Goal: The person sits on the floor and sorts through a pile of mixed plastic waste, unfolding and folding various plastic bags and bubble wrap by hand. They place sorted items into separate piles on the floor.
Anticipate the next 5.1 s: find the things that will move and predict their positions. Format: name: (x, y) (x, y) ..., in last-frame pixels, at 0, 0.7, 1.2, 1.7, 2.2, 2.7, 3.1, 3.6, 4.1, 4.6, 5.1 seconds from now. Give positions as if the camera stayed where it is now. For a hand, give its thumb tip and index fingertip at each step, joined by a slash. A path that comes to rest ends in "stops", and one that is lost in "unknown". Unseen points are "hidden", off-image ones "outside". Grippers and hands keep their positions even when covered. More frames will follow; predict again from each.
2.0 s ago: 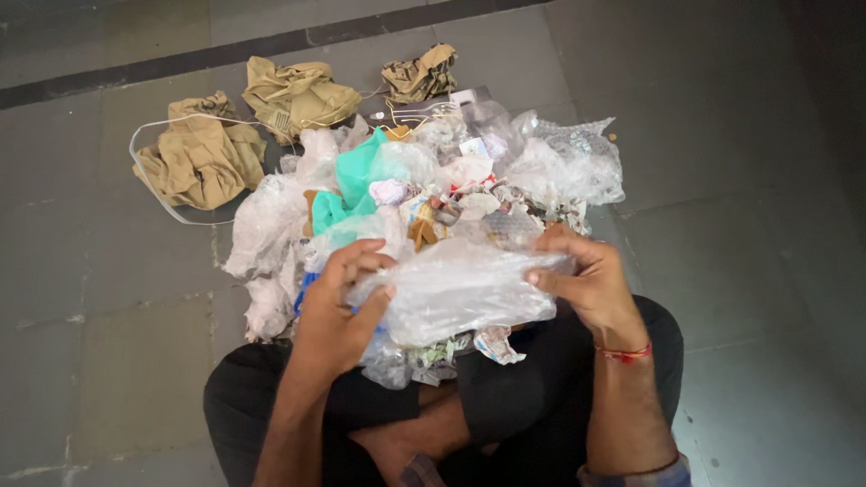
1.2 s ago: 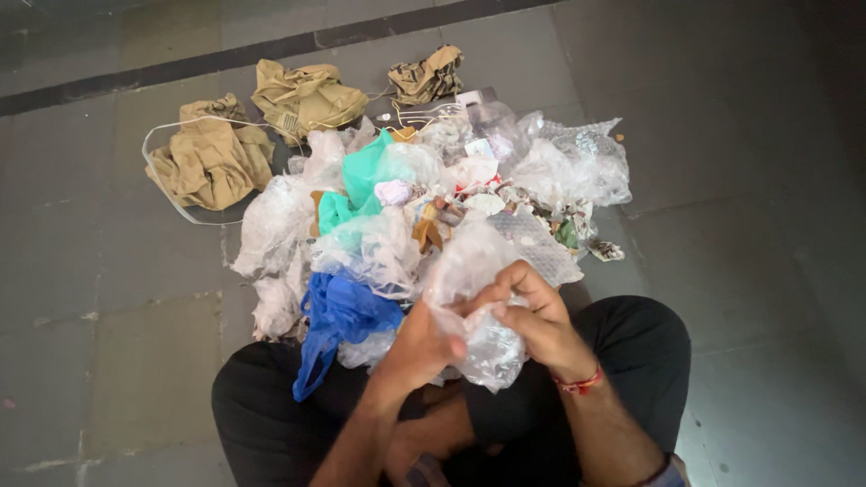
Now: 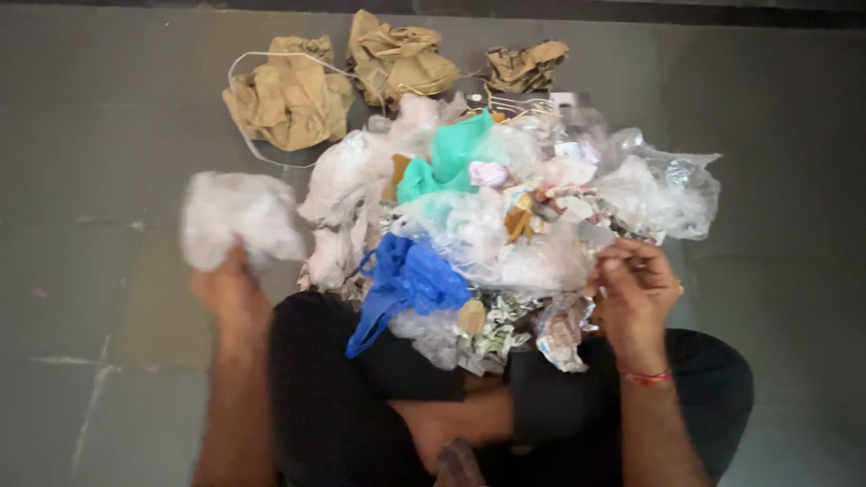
clear whitish plastic bag: (240, 221) (214, 285) (217, 291) (223, 300) stops
blue plastic bag: (406, 284) (406, 284) (406, 284) (433, 285) (484, 341) (494, 338) (501, 328) (514, 302) (512, 272) (601, 216) (516, 249)
left hand: (239, 241)/(220, 220) (268, 281)/(229, 257) (257, 282)/(229, 262) (445, 288)/(438, 282) (420, 290)/(426, 278) (385, 298)/(400, 288) (444, 386)/(431, 311) (445, 315)/(442, 311) (378, 232)/(368, 220) (381, 242)/(374, 217) (426, 355)/(447, 327)
right hand: (611, 261)/(619, 244) (673, 245)/(672, 236) (614, 259)/(623, 242) (607, 268)/(615, 250) (568, 377)/(543, 280) (588, 351)/(591, 323) (577, 340)/(602, 301) (575, 337)/(567, 321) (749, 303)/(746, 277) (805, 288)/outside (627, 345)/(681, 317)

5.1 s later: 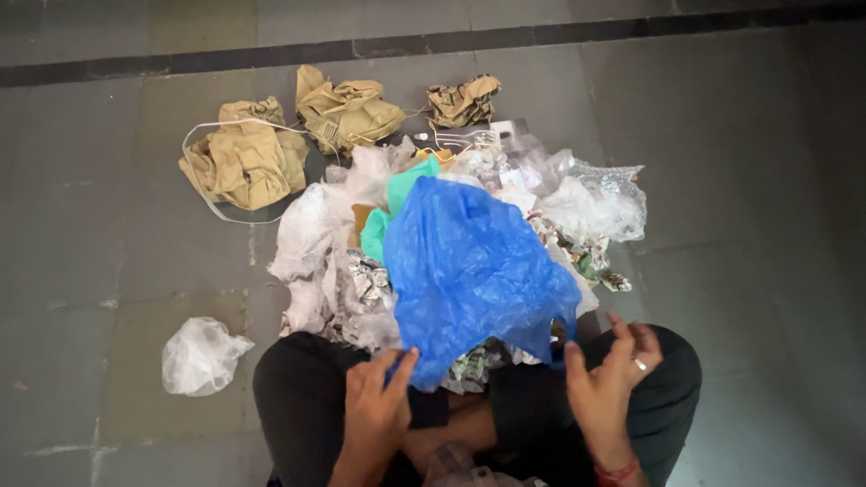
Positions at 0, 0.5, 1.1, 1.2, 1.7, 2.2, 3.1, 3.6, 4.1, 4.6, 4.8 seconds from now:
blue plastic bag: (471, 273) (464, 296) (472, 282) (476, 279) (492, 259) (529, 352) (494, 283) (474, 299) (488, 317) (486, 402) (492, 396)
left hand: (403, 380)/(418, 352) (418, 306)/(355, 274) (396, 249)/(408, 230) (391, 239)/(395, 232) (415, 267)/(420, 248) (409, 319)/(403, 306) (383, 263)/(348, 219) (447, 294)/(447, 262) (449, 320)/(447, 290) (458, 374)/(449, 375) (437, 361)/(447, 371)
right hand: (576, 344)/(613, 314) (509, 253)/(499, 233) (563, 272)/(555, 248) (566, 264)/(556, 255) (583, 267)/(580, 231) (632, 314)/(647, 313) (619, 302)/(622, 283) (468, 457)/(468, 407) (492, 332)/(492, 281) (541, 367)/(520, 313) (536, 355)/(520, 339)

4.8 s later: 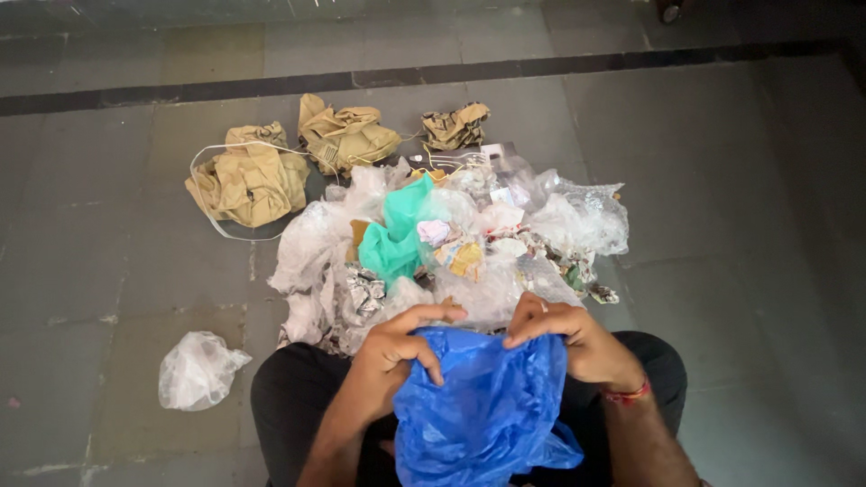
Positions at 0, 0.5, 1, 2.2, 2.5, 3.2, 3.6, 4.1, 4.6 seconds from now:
blue plastic bag: (482, 403) (461, 367) (465, 367) (481, 347) (489, 369) (474, 332) (477, 335) (461, 339) (442, 347)
left hand: (426, 367)/(436, 375) (387, 356)/(409, 351) (460, 404)/(447, 312) (454, 365)/(454, 314) (442, 359)/(456, 352) (459, 347)/(463, 311) (462, 350)/(461, 316) (464, 353)/(453, 310) (454, 354)/(448, 324)
right hand: (522, 360)/(506, 344) (574, 336)/(582, 322) (496, 381)/(492, 354) (521, 344)/(502, 305) (533, 337)/(523, 336) (488, 358)/(523, 265) (493, 337)/(492, 304) (503, 350)/(484, 346) (464, 355)/(463, 328)

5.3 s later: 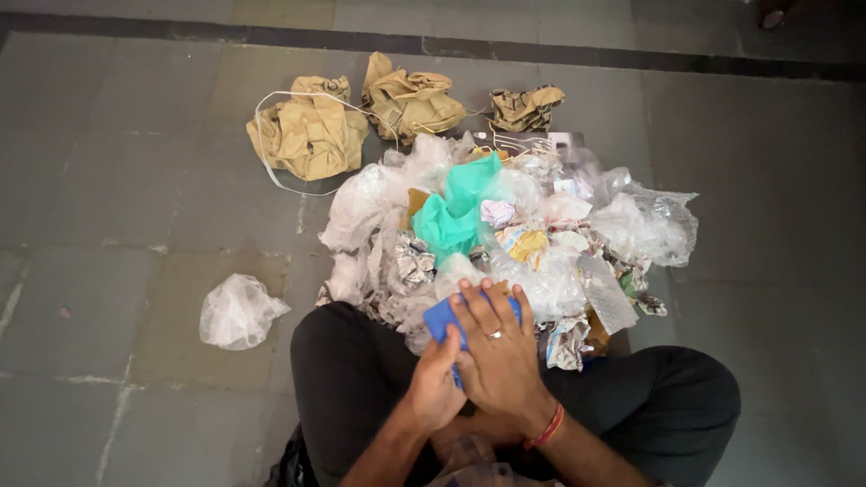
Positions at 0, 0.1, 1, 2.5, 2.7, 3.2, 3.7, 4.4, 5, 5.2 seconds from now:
blue plastic bag: (467, 325) (460, 324) (238, 300) (261, 331) stops
mint green printed bag: (453, 208) (453, 208) (453, 208) (457, 198) (471, 171) (506, 282) (554, 288) (587, 287) (515, 315) (509, 290)
left hand: (451, 332)/(476, 308) (443, 328)/(469, 304) (210, 308)/(213, 302) (436, 186)/(436, 174) (423, 148)/(421, 128) (420, 242)/(411, 218) (550, 381)/(487, 291) (558, 337)/(550, 305) (466, 236)/(478, 231) (438, 237)/(457, 232)
right hand: (454, 349)/(456, 298) (446, 352)/(446, 301) (538, 370)/(556, 339) (580, 386)/(605, 358) (582, 346)/(606, 309) (598, 279)/(598, 266) (634, 293)/(646, 282) (677, 305)/(701, 302) (602, 336)/(595, 308) (627, 290)/(609, 282)

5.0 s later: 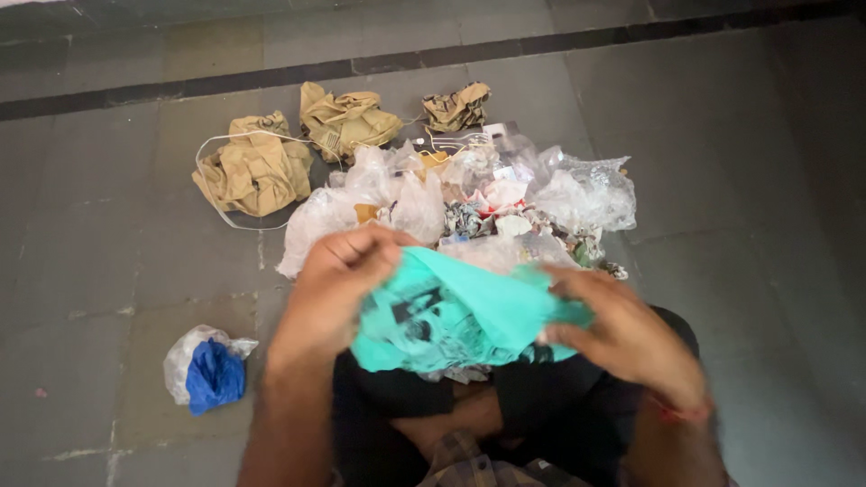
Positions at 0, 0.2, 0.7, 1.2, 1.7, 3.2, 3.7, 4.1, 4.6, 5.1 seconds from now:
mint green printed bag: (460, 314) (455, 290) (451, 308) (494, 320) (485, 318) (435, 307) (477, 322) (514, 382) (505, 322) (485, 282)
left hand: (386, 249)/(403, 241) (371, 253)/(395, 244) (323, 269)/(364, 254) (376, 373)/(376, 344) (318, 285)/(338, 287) (386, 315)/(427, 292) (422, 324)/(429, 299) (420, 318)/(428, 305) (443, 314)/(439, 287) (403, 324)/(387, 299)
right hand: (549, 318)/(539, 292) (564, 269)/(548, 265) (538, 289)/(530, 269) (593, 306)/(596, 250) (638, 293)/(626, 296) (494, 348)/(535, 287) (500, 313)/(492, 290) (566, 329)/(565, 337) (633, 291)/(572, 237) (498, 305)/(502, 276)

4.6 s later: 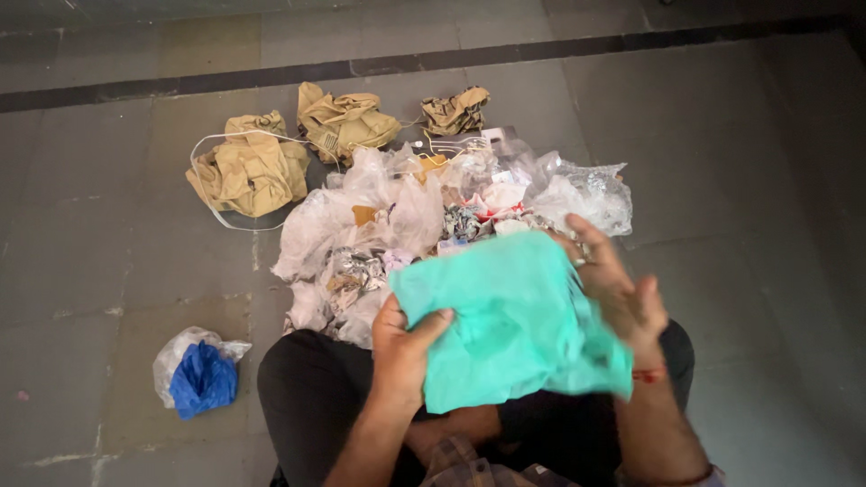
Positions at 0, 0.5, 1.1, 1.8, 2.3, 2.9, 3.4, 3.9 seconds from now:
mint green printed bag: (507, 322) (488, 282) (510, 312) (512, 255) (503, 258) (201, 335) (186, 352) (232, 330)
left hand: (446, 314)/(441, 287) (405, 323)/(389, 298) (452, 307)/(462, 298) (478, 271)/(485, 237) (486, 268)/(482, 233) (195, 346)/(186, 330) (206, 337)/(119, 350) (249, 326)/(204, 327)
right hand: (636, 292)/(576, 238) (500, 305)/(503, 277) (538, 290)/(530, 281) (595, 239)/(544, 200) (508, 262)/(509, 235) (516, 320)/(512, 293) (522, 320)/(516, 297) (508, 325)/(502, 308)

